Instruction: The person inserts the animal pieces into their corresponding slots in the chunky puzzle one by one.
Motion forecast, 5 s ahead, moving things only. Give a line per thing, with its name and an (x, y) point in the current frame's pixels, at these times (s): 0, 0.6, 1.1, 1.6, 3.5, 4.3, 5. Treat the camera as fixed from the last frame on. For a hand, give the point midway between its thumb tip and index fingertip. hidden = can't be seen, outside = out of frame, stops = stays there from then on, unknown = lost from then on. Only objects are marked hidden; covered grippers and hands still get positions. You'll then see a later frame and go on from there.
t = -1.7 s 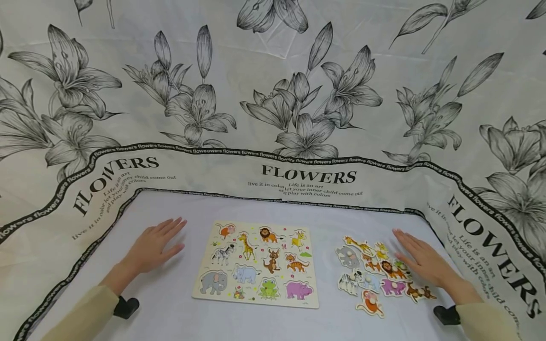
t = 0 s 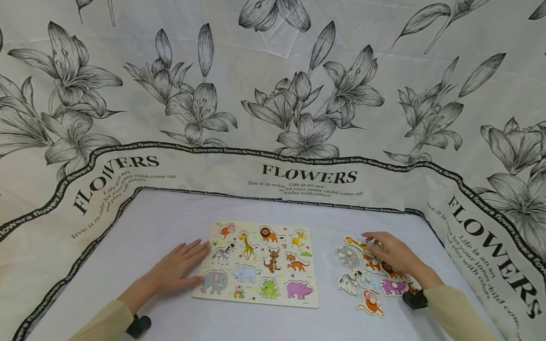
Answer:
yellow giraffe puzzle piece: (361, 246) (361, 246) (360, 246) (360, 246) (356, 246) (346, 242) (331, 243)
right hand: (371, 240) (366, 242) (366, 243) (365, 243) (363, 242) (353, 239) (338, 240)

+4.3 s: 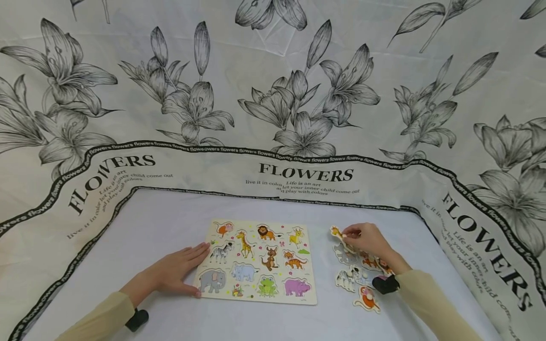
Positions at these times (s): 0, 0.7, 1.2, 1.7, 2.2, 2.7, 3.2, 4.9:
yellow giraffe puzzle piece: (343, 240) (328, 241) (316, 241) (307, 241) (296, 240) (284, 239) (274, 239) (246, 241)
right hand: (350, 236) (335, 238) (323, 239) (314, 238) (303, 237) (293, 237) (282, 236) (255, 237)

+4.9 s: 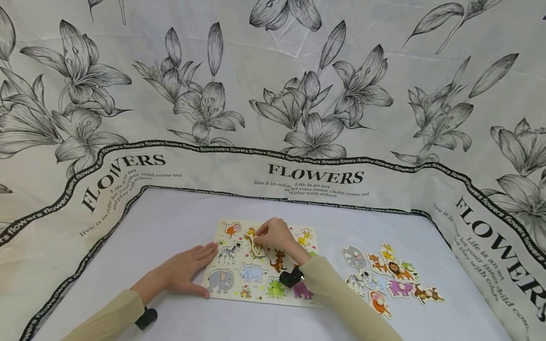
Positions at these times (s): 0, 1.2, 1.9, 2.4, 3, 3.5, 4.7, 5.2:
right hand: (263, 238) (261, 241) (260, 242) (260, 242) (261, 242) (266, 239) (293, 236) (310, 237)

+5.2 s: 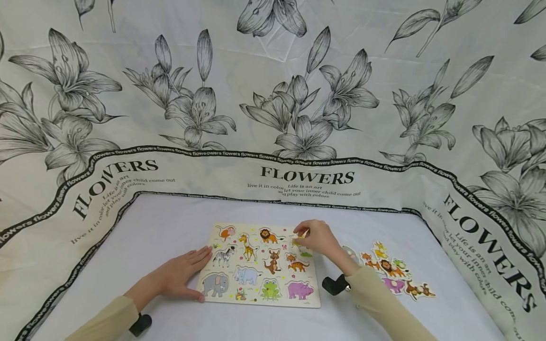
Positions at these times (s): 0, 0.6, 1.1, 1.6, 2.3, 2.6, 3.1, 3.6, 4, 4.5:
right hand: (302, 237) (320, 240) (333, 244) (342, 250) (349, 262) (351, 268) (353, 274) (355, 275) stops

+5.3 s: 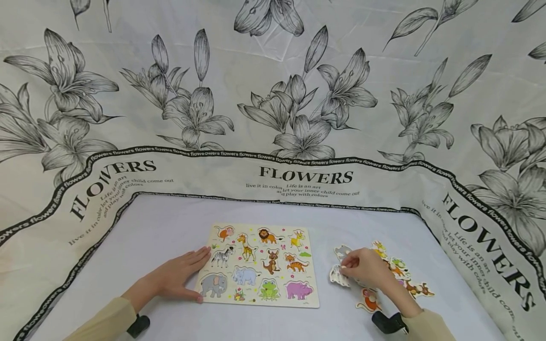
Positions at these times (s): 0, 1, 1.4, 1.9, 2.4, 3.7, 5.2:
striped zebra puzzle piece: (340, 276) (316, 262) (301, 256) (286, 255) (270, 256) (244, 259) (220, 259)
right hand: (349, 269) (325, 254) (312, 250) (296, 248) (281, 249) (254, 250) (232, 249)

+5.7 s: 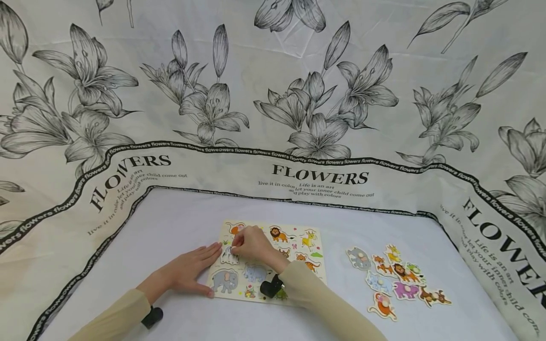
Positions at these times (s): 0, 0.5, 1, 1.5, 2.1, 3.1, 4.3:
right hand: (241, 248) (242, 248) (242, 249) (241, 249) (243, 246) (267, 236) (303, 235)

